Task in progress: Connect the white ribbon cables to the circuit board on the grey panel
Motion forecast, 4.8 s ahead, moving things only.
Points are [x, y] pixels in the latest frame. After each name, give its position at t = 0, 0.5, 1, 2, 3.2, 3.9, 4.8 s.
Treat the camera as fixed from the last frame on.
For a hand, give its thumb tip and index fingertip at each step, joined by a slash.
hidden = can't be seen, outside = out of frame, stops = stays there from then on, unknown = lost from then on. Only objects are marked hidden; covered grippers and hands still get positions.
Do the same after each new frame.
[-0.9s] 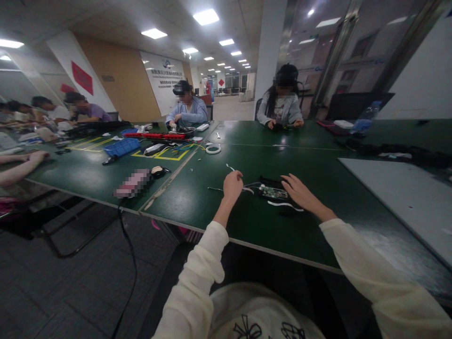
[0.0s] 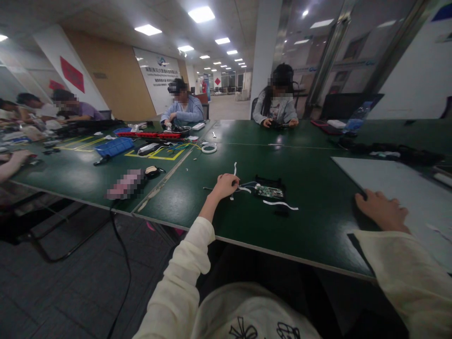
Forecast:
flat grey panel: [403, 198] [399, 204] [357, 198] [330, 192] [313, 191] stops
white ribbon cable: [235, 169] [240, 165] [260, 174] [258, 173] [248, 165] stops
white ribbon cable: [281, 203] [281, 203] [281, 203] [281, 203] [292, 197] [289, 193] [287, 176]
left hand: [237, 185]/[239, 187] [247, 184]/[249, 178] [263, 200]/[266, 187] [263, 202]/[262, 191] [256, 196]/[257, 181] [256, 197]/[257, 183] [256, 197]/[257, 185]
right hand: [358, 194]/[363, 194] [336, 194]/[341, 192] [304, 194]/[303, 189] [295, 197]/[286, 189] [290, 193]/[281, 191] [291, 187]/[283, 185] [288, 192]/[289, 182]

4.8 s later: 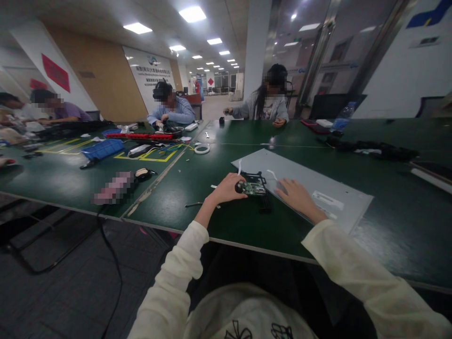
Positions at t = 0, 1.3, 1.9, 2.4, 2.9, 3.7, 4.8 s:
flat grey panel: [300, 187] [283, 191] [273, 192] [253, 199] stops
white ribbon cable: [239, 168] [237, 171] [237, 168] [242, 172] [238, 171] [238, 171] [257, 160]
white ribbon cable: [273, 176] [287, 173] [272, 178] [257, 187] [262, 176] [269, 172] [267, 164]
left hand: [246, 197]/[248, 185] [243, 201]/[244, 187] [245, 198]/[245, 185] [248, 202]/[248, 189] [246, 199]/[246, 187] [244, 198]/[247, 187] [260, 160]/[263, 149]
right hand: [278, 190]/[279, 181] [290, 190]/[293, 181] [284, 195]/[280, 181] [270, 199]/[263, 186] [273, 197]/[268, 178] [279, 188]/[274, 179] [269, 174]/[265, 174]

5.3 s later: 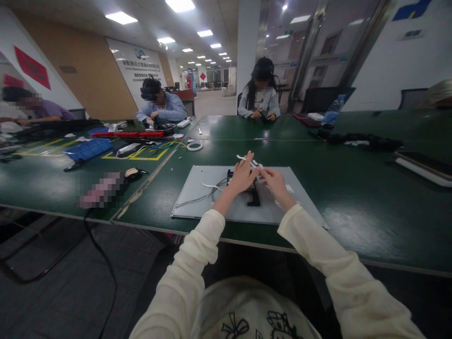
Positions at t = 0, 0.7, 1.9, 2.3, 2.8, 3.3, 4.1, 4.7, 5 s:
green circuit board in black bracket: [245, 186] [246, 185] [242, 184] [244, 184] [245, 187] [243, 192] [246, 198] stops
white ribbon cable: [247, 160] [255, 169] [265, 169] [265, 166] [265, 167] [265, 167] [267, 172] [266, 172] [276, 166]
white ribbon cable: [258, 166] [268, 165] [277, 165] [278, 164] [277, 164] [278, 165] [282, 168] [279, 168] [288, 164]
left hand: [259, 168]/[254, 152] [245, 170]/[240, 160] [264, 198]/[255, 186] [258, 203]/[257, 190] [248, 210]/[255, 195] [233, 208]/[246, 201] [234, 211]/[241, 209] [238, 210]/[248, 205] [243, 196]/[245, 189]
right hand: [259, 170]/[258, 175] [263, 173]/[261, 179] [273, 171]/[270, 177] [273, 171]/[271, 175] [272, 170]/[270, 176] [274, 171]/[271, 177] [279, 176]/[277, 182] [278, 176]/[276, 182] [285, 172]/[281, 175]

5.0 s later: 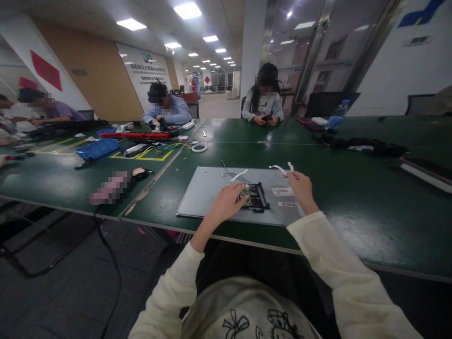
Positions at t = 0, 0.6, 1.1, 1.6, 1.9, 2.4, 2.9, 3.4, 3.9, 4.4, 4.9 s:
green circuit board in black bracket: [251, 196] [251, 195] [247, 196] [240, 195] stops
white ribbon cable: [279, 169] [278, 170] [277, 170] [279, 167] [280, 165] [279, 163] [275, 161] [260, 172] [262, 174] [268, 178] [272, 177]
white ribbon cable: [291, 167] [290, 167] [288, 167] [291, 165] [290, 164] [288, 164] [285, 162] [268, 168] [267, 167] [274, 176] [277, 177]
left hand: [248, 196]/[249, 190] [245, 199]/[240, 190] [237, 195]/[240, 185] [233, 191]/[243, 182] [235, 187]/[245, 180] [253, 209]/[251, 183] [251, 211]/[254, 184] [252, 211]/[253, 185] [252, 211]/[253, 185] [252, 210]/[253, 184] [252, 210]/[250, 182]
right hand: [288, 174]/[284, 177] [287, 174]/[283, 178] [286, 175]/[282, 179] [288, 171]/[284, 177] [288, 171]/[284, 175] [286, 172]/[283, 174] [283, 173]/[280, 175] [273, 177]/[271, 180] [274, 178]/[272, 181] [281, 185]/[279, 187] [283, 184]/[280, 185]

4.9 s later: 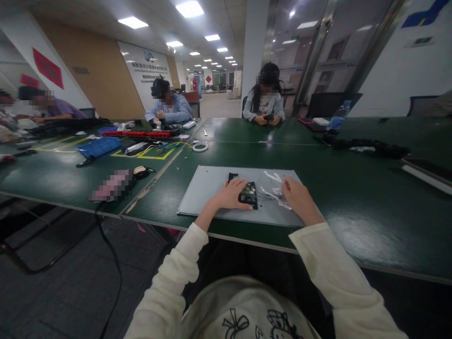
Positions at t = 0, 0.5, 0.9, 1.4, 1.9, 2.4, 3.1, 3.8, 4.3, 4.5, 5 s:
white ribbon cable: [273, 177] [262, 170] [241, 170] [235, 174] [234, 178] [234, 178] [233, 176] [260, 152] [263, 155] [256, 156] [239, 171]
white ribbon cable: [278, 177] [269, 170] [246, 168] [243, 167] [242, 170] [242, 170] [241, 169] [270, 158] [273, 162] [266, 158] [245, 161]
left hand: [253, 209]/[251, 182] [240, 174]/[241, 165] [236, 165]/[236, 171] [228, 173]/[227, 177] [225, 177]/[225, 178] [224, 176]/[224, 177] [223, 174]/[223, 174] [249, 206]/[251, 185] [251, 204]/[253, 184] [245, 182]/[245, 169] [227, 164]/[229, 165]
right hand: [283, 185]/[281, 186] [274, 177]/[272, 180] [249, 170]/[249, 176] [242, 173]/[244, 179] [241, 178]/[243, 182] [241, 178]/[244, 181] [240, 175]/[243, 179] [269, 161]/[266, 164] [273, 160]/[270, 165] [267, 159]/[265, 163] [249, 166]/[249, 172]

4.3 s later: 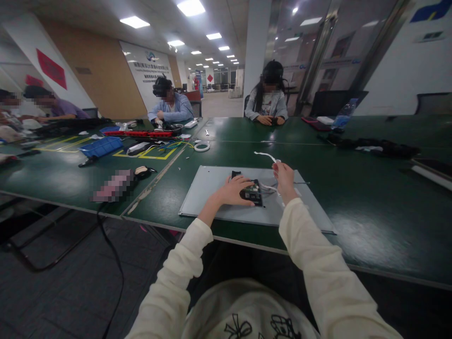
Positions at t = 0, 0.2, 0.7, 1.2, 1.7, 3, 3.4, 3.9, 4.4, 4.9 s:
white ribbon cable: [266, 155] [260, 156] [242, 171] [241, 173] [237, 176] [238, 176] [238, 177] [237, 177] [237, 178] [229, 177]
white ribbon cable: [277, 162] [270, 158] [248, 162] [247, 164] [245, 165] [245, 168] [246, 167] [240, 169] [246, 169] [236, 168]
left hand: [255, 206]/[256, 185] [249, 183]/[249, 170] [229, 165]/[232, 165] [234, 172]/[232, 179] [230, 173]/[228, 176] [230, 179]/[240, 178] [228, 180]/[240, 178] [228, 180]/[239, 178] [223, 180]/[224, 169] [220, 168]/[222, 167]
right hand: [277, 160]/[274, 165] [271, 159]/[269, 164] [253, 167]/[253, 172] [248, 170]/[249, 176] [243, 173]/[246, 177] [243, 176]/[245, 179] [244, 177]/[246, 178] [247, 177]/[242, 179] [252, 177]/[249, 180] [246, 172]/[241, 173]

